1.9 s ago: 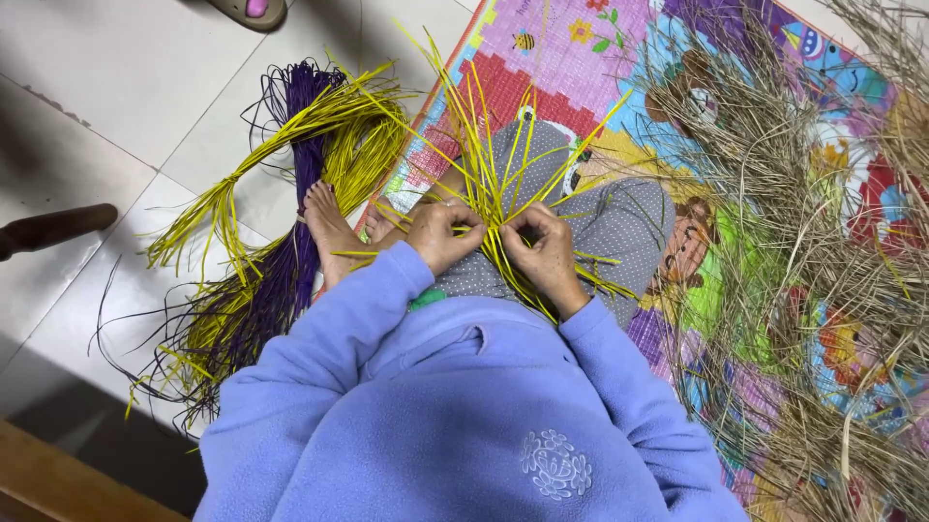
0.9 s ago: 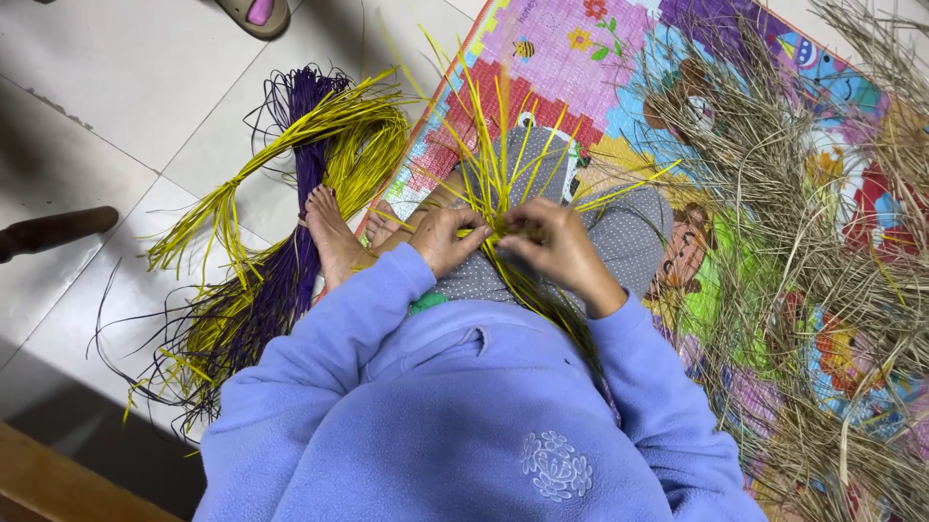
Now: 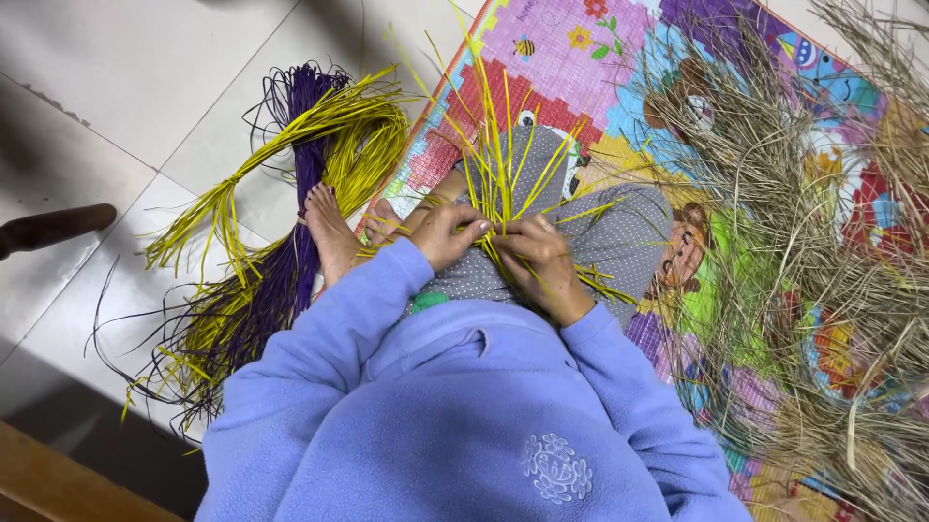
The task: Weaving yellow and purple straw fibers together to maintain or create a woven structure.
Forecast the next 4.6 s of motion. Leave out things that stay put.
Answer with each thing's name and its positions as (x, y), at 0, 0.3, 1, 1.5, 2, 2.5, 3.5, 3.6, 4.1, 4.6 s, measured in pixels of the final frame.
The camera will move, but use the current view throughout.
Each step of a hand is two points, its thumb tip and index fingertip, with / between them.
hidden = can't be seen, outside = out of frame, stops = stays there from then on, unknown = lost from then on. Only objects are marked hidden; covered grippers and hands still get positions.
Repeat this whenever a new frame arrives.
yellow radial straw weaving: (498, 229) (500, 227) (498, 225) (502, 226) (506, 228) (511, 239) (529, 225) stops
tied yellow straw bundle: (269, 151) (269, 151) (269, 151) (269, 151) (269, 151) (269, 151) (272, 88) (263, 50) (495, 214) (529, 257)
left hand: (481, 227)/(484, 227) (491, 240)/(487, 234) (488, 228)/(490, 229) (498, 236)/(494, 230) (497, 225)/(491, 228) (504, 239)/(493, 242) (280, 103)/(283, 87) (271, 69)/(266, 53) (481, 227)/(476, 196) (468, 251)/(494, 234)
right hand: (501, 247)/(492, 246) (503, 230)/(491, 228) (505, 241)/(499, 238) (509, 231)/(509, 225) (498, 271)/(504, 276) (503, 285)/(525, 277) (633, 310)/(639, 284) (636, 307)/(639, 283) (600, 299)/(602, 260) (759, 287)/(768, 284)

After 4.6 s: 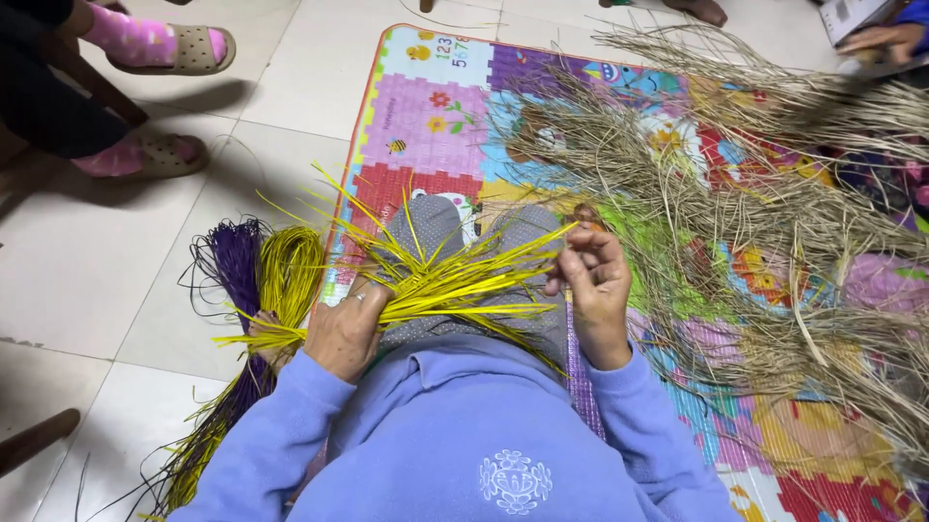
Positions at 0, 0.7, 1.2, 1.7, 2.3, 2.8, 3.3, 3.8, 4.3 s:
tied yellow straw bundle: (406, 300) (409, 301) (407, 302) (389, 293) (412, 278) (414, 275) (429, 279) (222, 246) (201, 305)
single yellow straw strand: hidden hidden hidden hidden hidden hidden hidden (509, 240) (544, 368)
left hand: (373, 319)/(388, 296) (377, 310)/(384, 300) (377, 321)/(387, 296) (384, 305)/(395, 307) (420, 313)/(409, 298) (422, 305)/(418, 294) (432, 310)/(431, 293) (220, 263)/(209, 257) (440, 307)/(445, 326)
right hand: (567, 249)/(573, 244) (549, 264)/(547, 249) (544, 271)/(543, 259) (556, 264)/(551, 261) (572, 259)/(567, 259) (572, 261)/(548, 266) (461, 293)/(461, 287) (578, 243)/(578, 239) (490, 343)/(490, 337)

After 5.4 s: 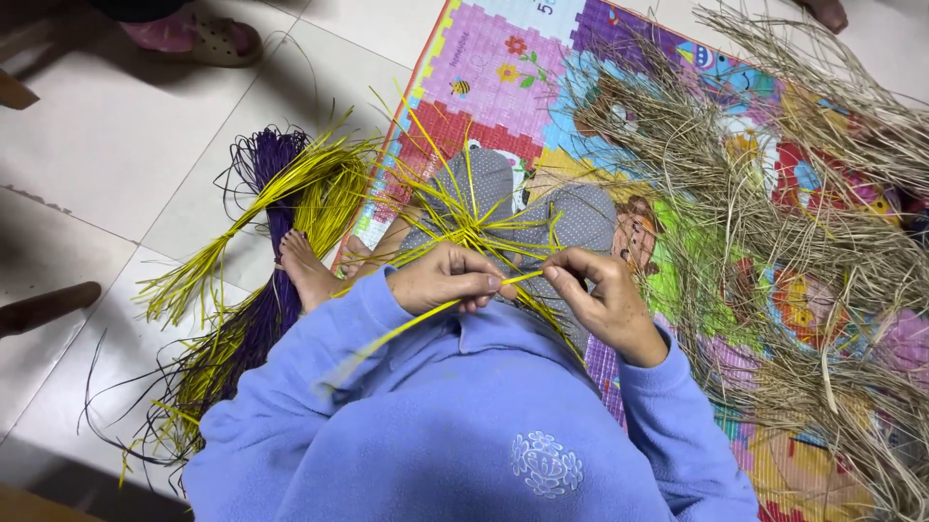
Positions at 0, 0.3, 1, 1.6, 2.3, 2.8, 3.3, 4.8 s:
yellow radial straw weaving: (473, 232) (473, 232) (473, 232) (473, 232) (473, 232) (473, 232) (458, 243) (456, 251)
single yellow straw strand: (457, 302) (452, 307) (513, 286) (504, 287) (534, 250) (433, 198) hidden hidden
left hand: (492, 287)/(503, 288) (500, 282)/(507, 286) (518, 275)/(529, 269) (468, 218)/(484, 221) (449, 211)/(462, 205) (345, 162)/(285, 126) (453, 247)/(447, 245) (444, 255)/(449, 260)
right hand: (553, 271)/(542, 277) (535, 284)/(528, 282) (530, 305)/(531, 309) (539, 367)/(539, 361) (608, 283)/(616, 277) (497, 222)/(494, 222) (471, 241)/(469, 241) (457, 255)/(457, 255)

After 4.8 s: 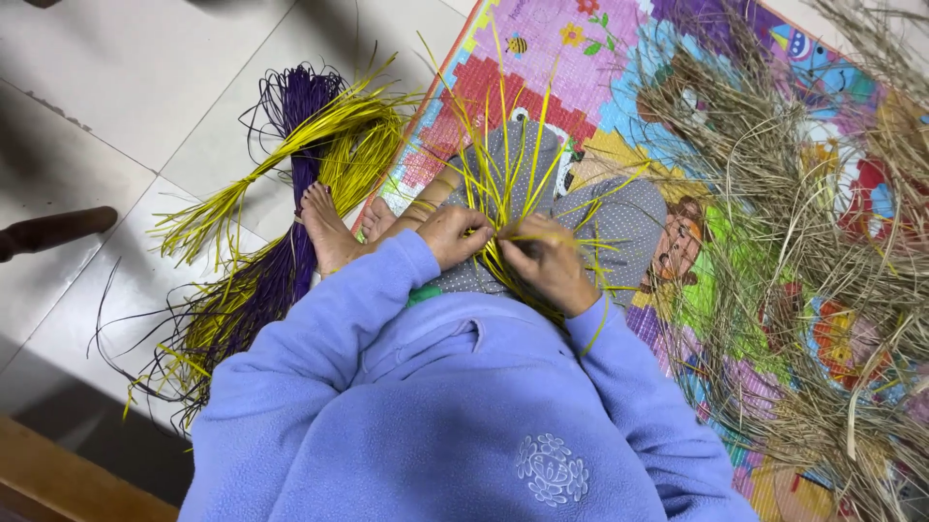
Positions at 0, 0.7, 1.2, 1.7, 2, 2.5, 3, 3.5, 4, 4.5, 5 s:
left hand: (485, 233)/(489, 239) (497, 235)/(493, 237) (491, 220)/(489, 225) (499, 233)/(491, 230) (500, 234)/(492, 229) (494, 229)/(488, 228) (478, 197)/(486, 224) (496, 248)/(494, 239) (499, 245)/(495, 244) (494, 245)/(490, 245) (492, 245)/(485, 242)
right hand: (502, 238)/(501, 238) (512, 223)/(509, 220) (511, 253)/(511, 245) (502, 258)/(495, 253) (506, 244)/(501, 221) (522, 229)/(519, 249) (466, 266)/(461, 283) (441, 297)/(446, 279) (412, 286)/(450, 303) (431, 323)/(431, 311) (507, 233)/(496, 217)

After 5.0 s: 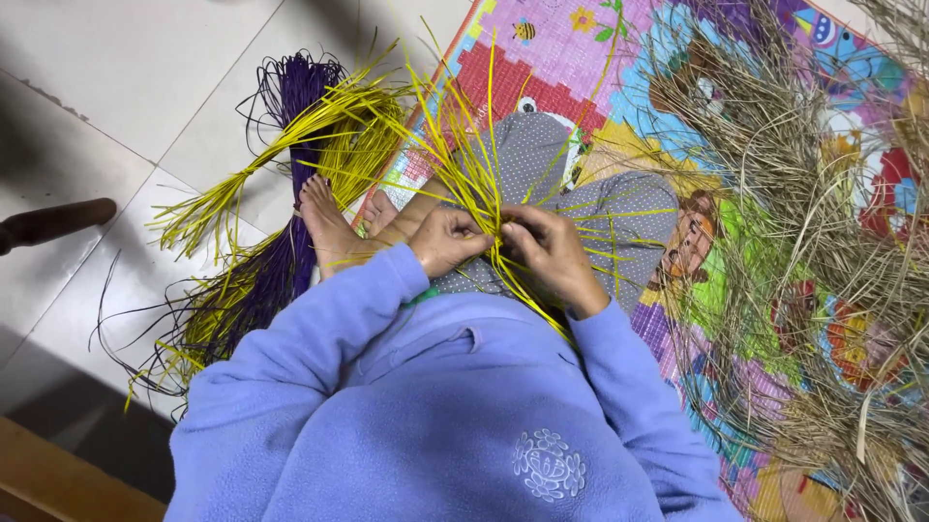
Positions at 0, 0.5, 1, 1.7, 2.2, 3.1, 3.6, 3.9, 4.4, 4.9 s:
left hand: (493, 244)/(487, 240) (487, 243)/(484, 241) (495, 237)/(491, 236) (486, 239)/(483, 234) (493, 244)/(488, 245) (473, 243)/(471, 241) (492, 245)/(487, 243) stops
right hand: (509, 233)/(498, 216) (502, 215)/(498, 213) (502, 213)/(494, 211) (499, 241)/(501, 212) (498, 245)/(496, 219) (525, 244)/(564, 182) (495, 245)/(492, 234) (492, 238)/(491, 232) (498, 259)/(497, 259) (506, 264)/(509, 258)

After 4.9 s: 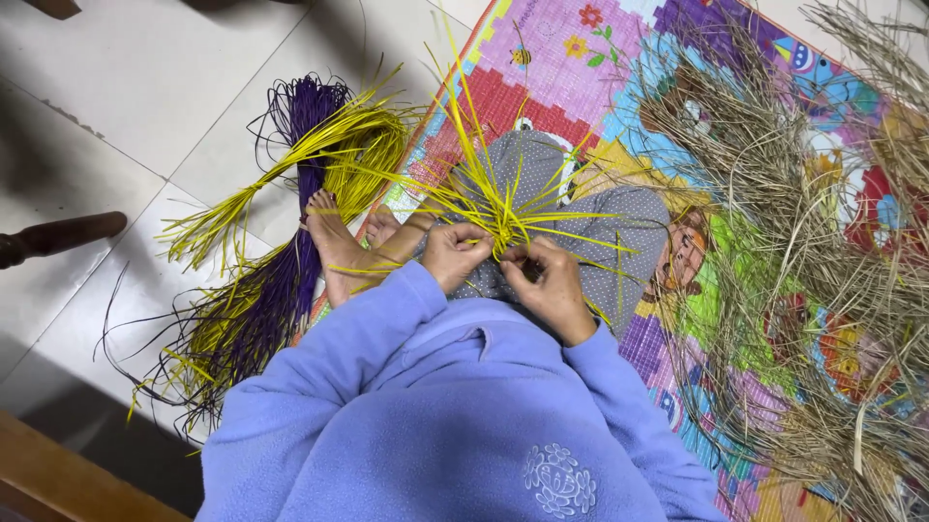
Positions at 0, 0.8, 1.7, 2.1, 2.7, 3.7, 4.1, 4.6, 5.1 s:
right hand: (505, 269)/(507, 263) (508, 230)/(509, 234) (503, 240)/(499, 241) (494, 230)/(497, 225) (490, 273)/(496, 266) (509, 269)/(510, 257) (514, 226)/(519, 235) (506, 232)/(508, 219) (499, 272)/(502, 264)

